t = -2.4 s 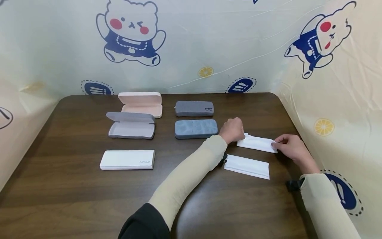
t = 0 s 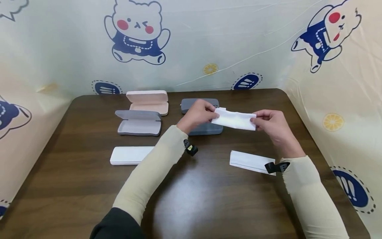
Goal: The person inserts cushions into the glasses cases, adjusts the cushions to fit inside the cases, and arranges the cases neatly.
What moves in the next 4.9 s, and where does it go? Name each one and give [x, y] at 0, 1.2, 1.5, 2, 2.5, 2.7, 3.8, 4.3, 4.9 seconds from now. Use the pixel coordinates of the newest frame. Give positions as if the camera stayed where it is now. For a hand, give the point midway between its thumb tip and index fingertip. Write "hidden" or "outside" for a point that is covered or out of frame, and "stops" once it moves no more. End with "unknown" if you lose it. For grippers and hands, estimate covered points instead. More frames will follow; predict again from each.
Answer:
white folded tissue cushion: [234, 119] [174, 120] [160, 121] [139, 122] [136, 123] [136, 124] stops
left hand: [213, 116] [151, 116] [137, 117] [117, 118] [112, 120] [113, 120] [114, 125] [105, 112] [109, 114]
right hand: [246, 118] [187, 117] [173, 118] [154, 120] [148, 121] [148, 121] [148, 123] [153, 112] [149, 116]

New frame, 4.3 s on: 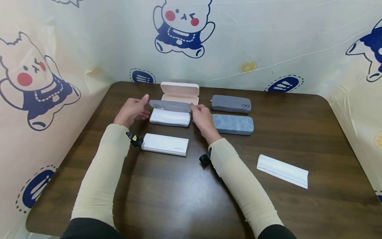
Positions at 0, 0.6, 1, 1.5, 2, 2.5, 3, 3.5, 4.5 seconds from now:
grey glasses case: [170, 114] [171, 115] [172, 117] [174, 119] [178, 121] stops
left hand: [141, 101] [145, 103] [146, 107] [146, 113] [168, 105] [203, 116] [233, 131] [256, 150] [256, 159]
right hand: [187, 106] [182, 109] [181, 111] [183, 115] [189, 113] [222, 120] [258, 135] [284, 151] [298, 173]

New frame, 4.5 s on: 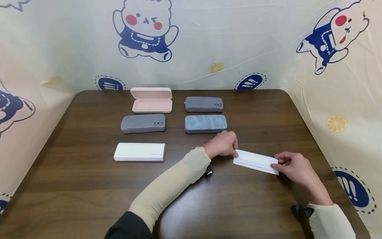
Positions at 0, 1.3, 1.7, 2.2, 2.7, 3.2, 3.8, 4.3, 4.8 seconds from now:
white folded tissue cushion: [256, 162] [247, 141] [227, 133] [201, 120] [176, 112] [159, 105] [150, 101] [150, 103] [150, 105]
left hand: [230, 155] [222, 134] [205, 126] [177, 115] [154, 108] [139, 101] [127, 98] [128, 99] [129, 100]
right hand: [268, 163] [260, 138] [240, 128] [212, 116] [188, 108] [170, 100] [160, 100] stops

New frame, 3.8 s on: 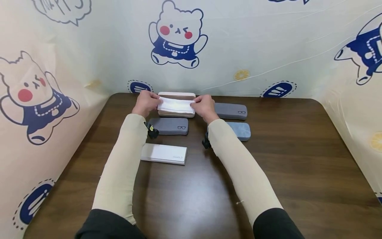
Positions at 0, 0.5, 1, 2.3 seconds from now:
right hand: [185, 104] [185, 105] [184, 106] [185, 95]

